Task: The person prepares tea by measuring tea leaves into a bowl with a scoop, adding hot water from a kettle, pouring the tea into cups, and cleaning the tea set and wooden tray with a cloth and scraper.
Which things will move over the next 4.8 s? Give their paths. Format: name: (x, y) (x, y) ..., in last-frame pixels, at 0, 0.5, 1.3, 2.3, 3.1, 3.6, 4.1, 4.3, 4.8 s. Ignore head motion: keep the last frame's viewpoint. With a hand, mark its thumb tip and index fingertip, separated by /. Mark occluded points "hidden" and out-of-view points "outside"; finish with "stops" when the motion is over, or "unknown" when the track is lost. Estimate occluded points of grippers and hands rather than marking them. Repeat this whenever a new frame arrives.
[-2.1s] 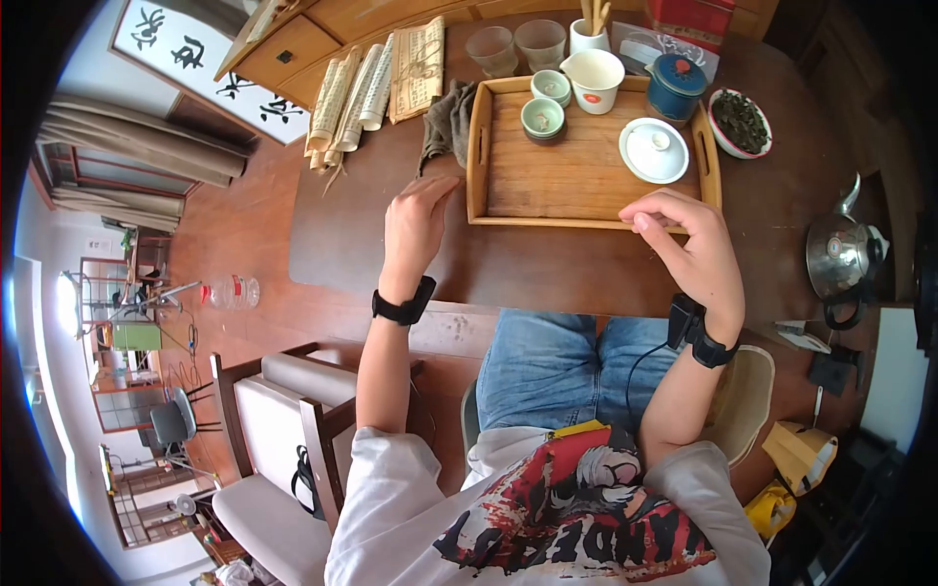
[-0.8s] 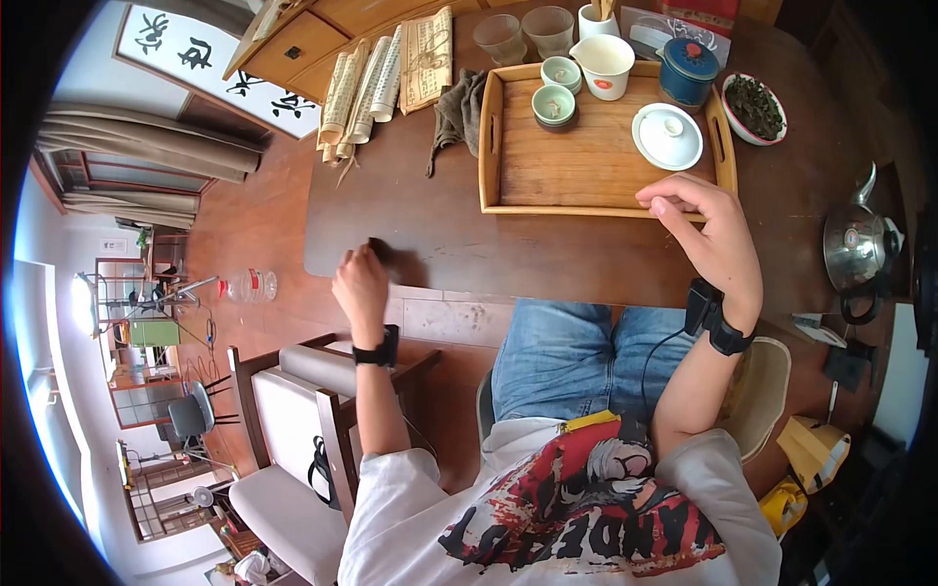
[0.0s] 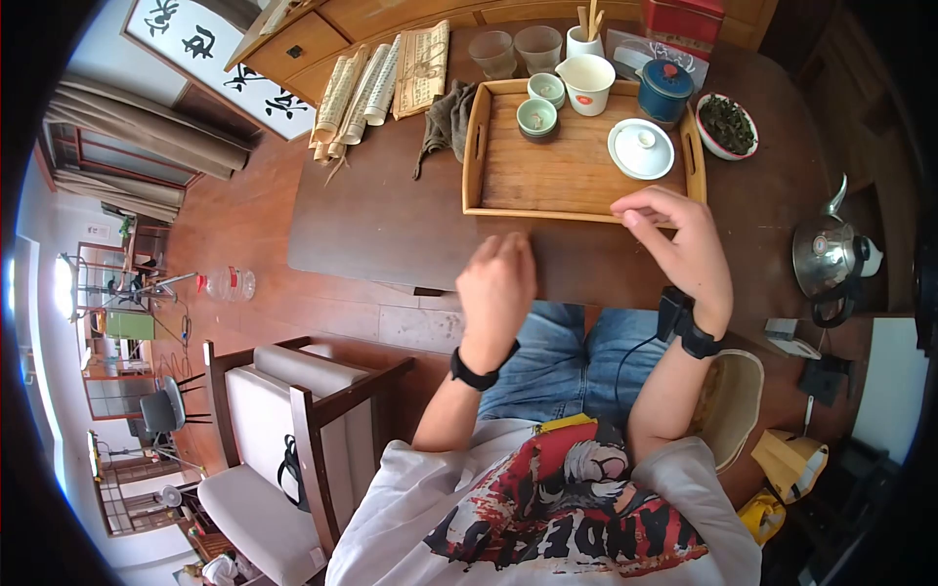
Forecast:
small wooden scraper: (451, 235) (446, 222) (472, 234) (657, 257) (419, 224) (574, 255) (383, 238) (389, 250) (559, 289)
left hand: (522, 241)/(520, 244) (446, 233)/(443, 224) (433, 268)/(428, 255) (452, 272)/(451, 260) (396, 269)/(397, 259) (358, 230)/(362, 217) (317, 233)/(328, 221) (320, 236)/(330, 228) (361, 211)/(371, 204)
right hand: (626, 215)/(619, 207) (473, 262)/(460, 214) (467, 237)/(465, 229) (653, 256)/(644, 248) (409, 234)/(410, 223) (566, 253)/(563, 245) (373, 249)/(376, 244) (378, 260)/(383, 258) (550, 293)/(547, 294)

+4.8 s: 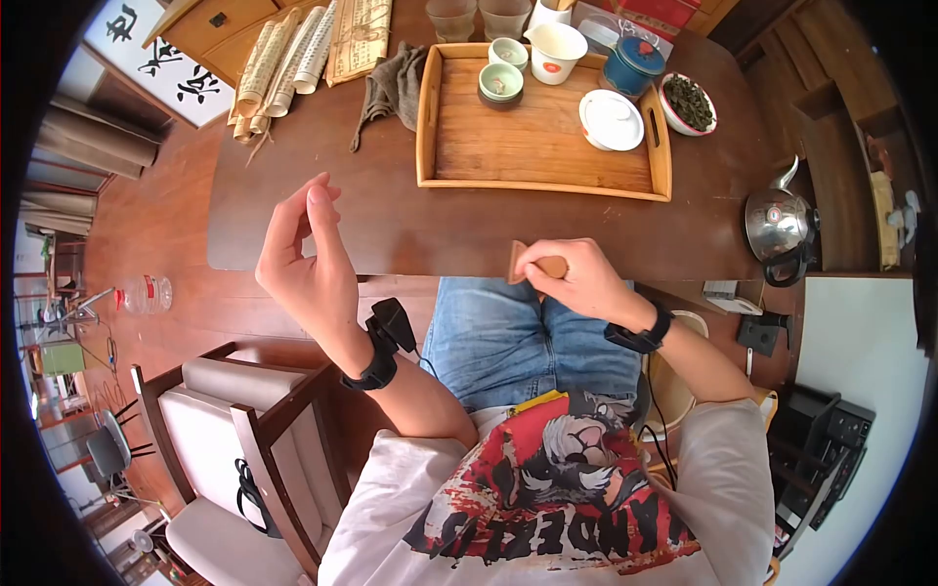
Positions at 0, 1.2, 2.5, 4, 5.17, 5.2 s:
small wooden scraper: (535, 264) (502, 225) (578, 217) (663, 226) (653, 263) (662, 263)
left hand: (314, 184)/(322, 176) (356, 174)/(360, 169) (411, 163)/(411, 157) (451, 160)/(443, 161) (456, 164)/(451, 162) (459, 164)/(454, 162)
right hand: (526, 270)/(521, 270) (490, 229)/(488, 233) (582, 205)/(580, 212) (663, 216)/(666, 217) (654, 256)/(656, 254) (661, 256)/(664, 255)

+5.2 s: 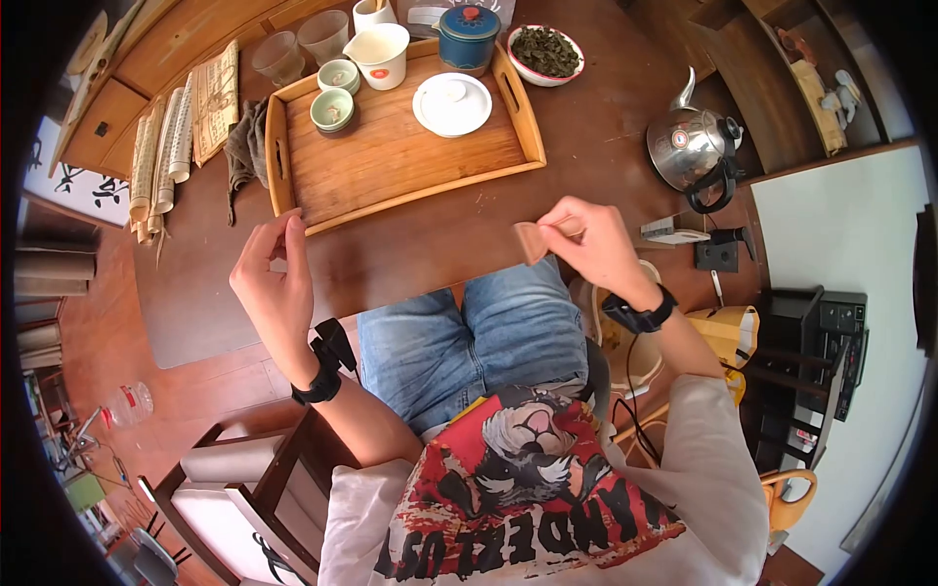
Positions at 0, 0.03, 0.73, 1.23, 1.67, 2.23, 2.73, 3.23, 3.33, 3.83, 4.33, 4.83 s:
small wooden scraper: (545, 237) (556, 233) (576, 215) (404, 236) (540, 203) (579, 123) (547, 103) (580, 190) (587, 148) (573, 117) (602, 133) (598, 138)
left hand: (293, 218)/(293, 216) (295, 217)/(296, 215) (262, 237)/(263, 231) (232, 257)/(233, 249) (247, 244)/(250, 239) (301, 222)/(303, 218) (437, 196)/(439, 182) (518, 159)/(519, 150) (532, 133)/(531, 125) (506, 154)/(504, 150) (480, 160)/(481, 154) (443, 156)/(446, 146)
right hand: (542, 229)/(545, 226) (552, 227)/(555, 224) (567, 209)/(566, 208) (403, 237)/(396, 231) (538, 197)/(536, 194) (580, 115)/(578, 118) (555, 120)/(545, 101) (605, 211)/(589, 190) (609, 162)/(596, 145) (592, 130)/(582, 113) (622, 144)/(614, 130) (619, 149)/(610, 134)

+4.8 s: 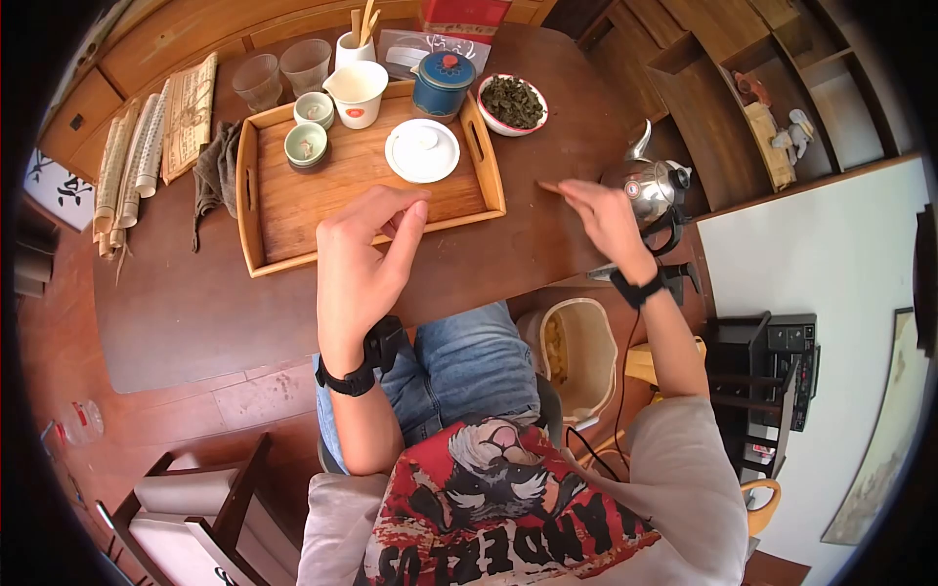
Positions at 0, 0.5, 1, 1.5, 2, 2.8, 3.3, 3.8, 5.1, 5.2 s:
small wooden scraper: (555, 188) (574, 174) (575, 192) (601, 225) (565, 249) (535, 248) (504, 226) (561, 269) (597, 233) (607, 235)
left hand: (419, 207)/(421, 197) (420, 212)/(422, 202) (407, 207)/(410, 199) (418, 215)/(420, 205) (398, 207)/(400, 197) (399, 206)/(399, 197) (393, 208)/(392, 200) (401, 207)/(401, 199) (528, 276)/(527, 266) (530, 277)/(531, 268)
right hand: (574, 199)/(566, 185) (585, 181)/(580, 173) (589, 202)/(582, 192) (609, 236)/(607, 227) (566, 258)/(572, 266) (563, 266)/(544, 245) (530, 233)/(506, 221) (596, 277)/(563, 266) (607, 225)/(601, 229) (620, 227)/(609, 232)

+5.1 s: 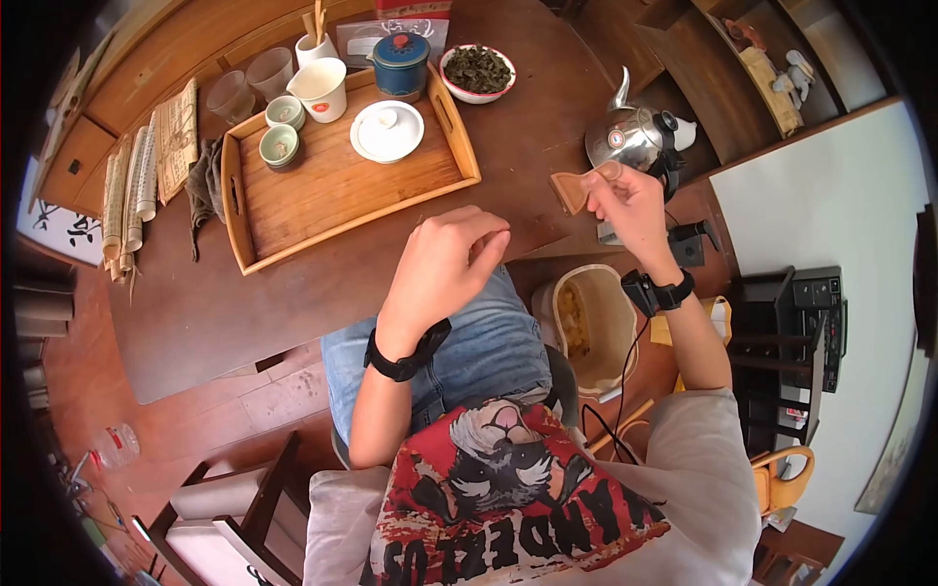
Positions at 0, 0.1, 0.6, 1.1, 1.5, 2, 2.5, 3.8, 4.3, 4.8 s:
small wooden scraper: (580, 188) (592, 189) (379, 178) (248, 198) (199, 209) (213, 195) (289, 200) (201, 330) (213, 309) (206, 302)
left hand: (500, 239)/(501, 229) (504, 239)/(505, 231) (320, 226)/(326, 215) (178, 288)/(190, 277) (184, 282)/(192, 273) (231, 229)/(238, 209) (306, 207)/(330, 215) (190, 329)/(197, 343) (205, 299)/(205, 320) (201, 303)/(198, 300)
right hand: (589, 178)/(585, 184) (604, 179)/(594, 186) (399, 178)/(393, 177) (197, 193)/(205, 191) (203, 207)/(212, 204) (224, 194)/(230, 208) (347, 253)/(314, 198) (529, 193)/(514, 175) (518, 194)/(503, 176) (524, 195)/(513, 179)

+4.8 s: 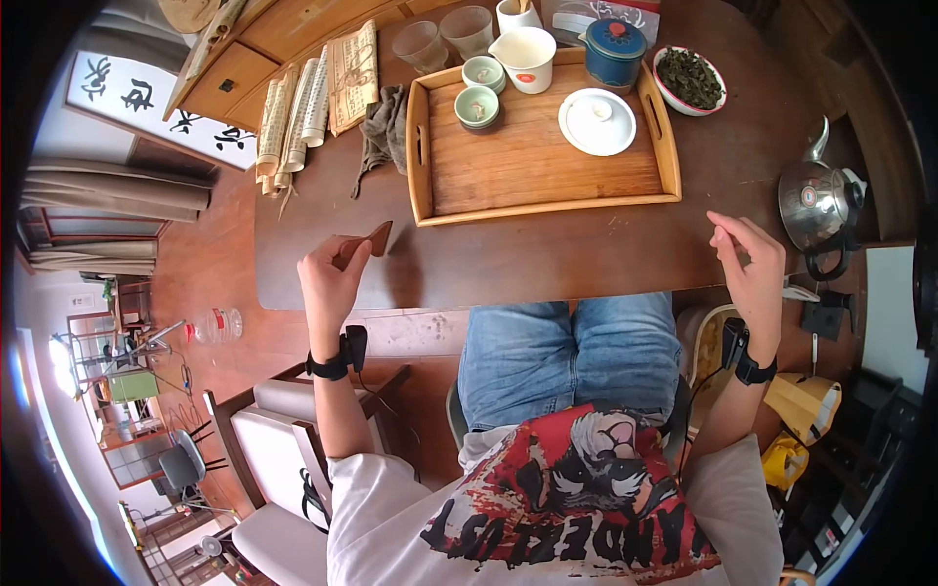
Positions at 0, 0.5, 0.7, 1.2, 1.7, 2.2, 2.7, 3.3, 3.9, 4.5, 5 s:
small wooden scraper: (368, 242) (379, 267) (378, 271) (355, 266) (355, 279) (433, 288) (332, 279) (314, 288) (336, 291) (411, 287) (542, 282)
left hand: (363, 241)/(359, 238) (370, 259)/(371, 252) (379, 259)/(371, 271) (351, 256)/(341, 249) (354, 280)/(348, 271) (436, 299)/(420, 274) (331, 292)/(324, 278) (315, 306)/(309, 296) (330, 315)/(329, 304) (399, 319)/(401, 306) (517, 332)/(528, 309)
right hand: (719, 232)/(713, 211) (663, 232)/(655, 212) (596, 250)/(586, 234) (478, 269)/(476, 260) (470, 284)/(467, 278) (445, 318)/(428, 287) (325, 290)/(323, 276) (311, 298)/(312, 293) (330, 300)/(335, 299) (403, 298)/(410, 292) (538, 294)/(543, 291)

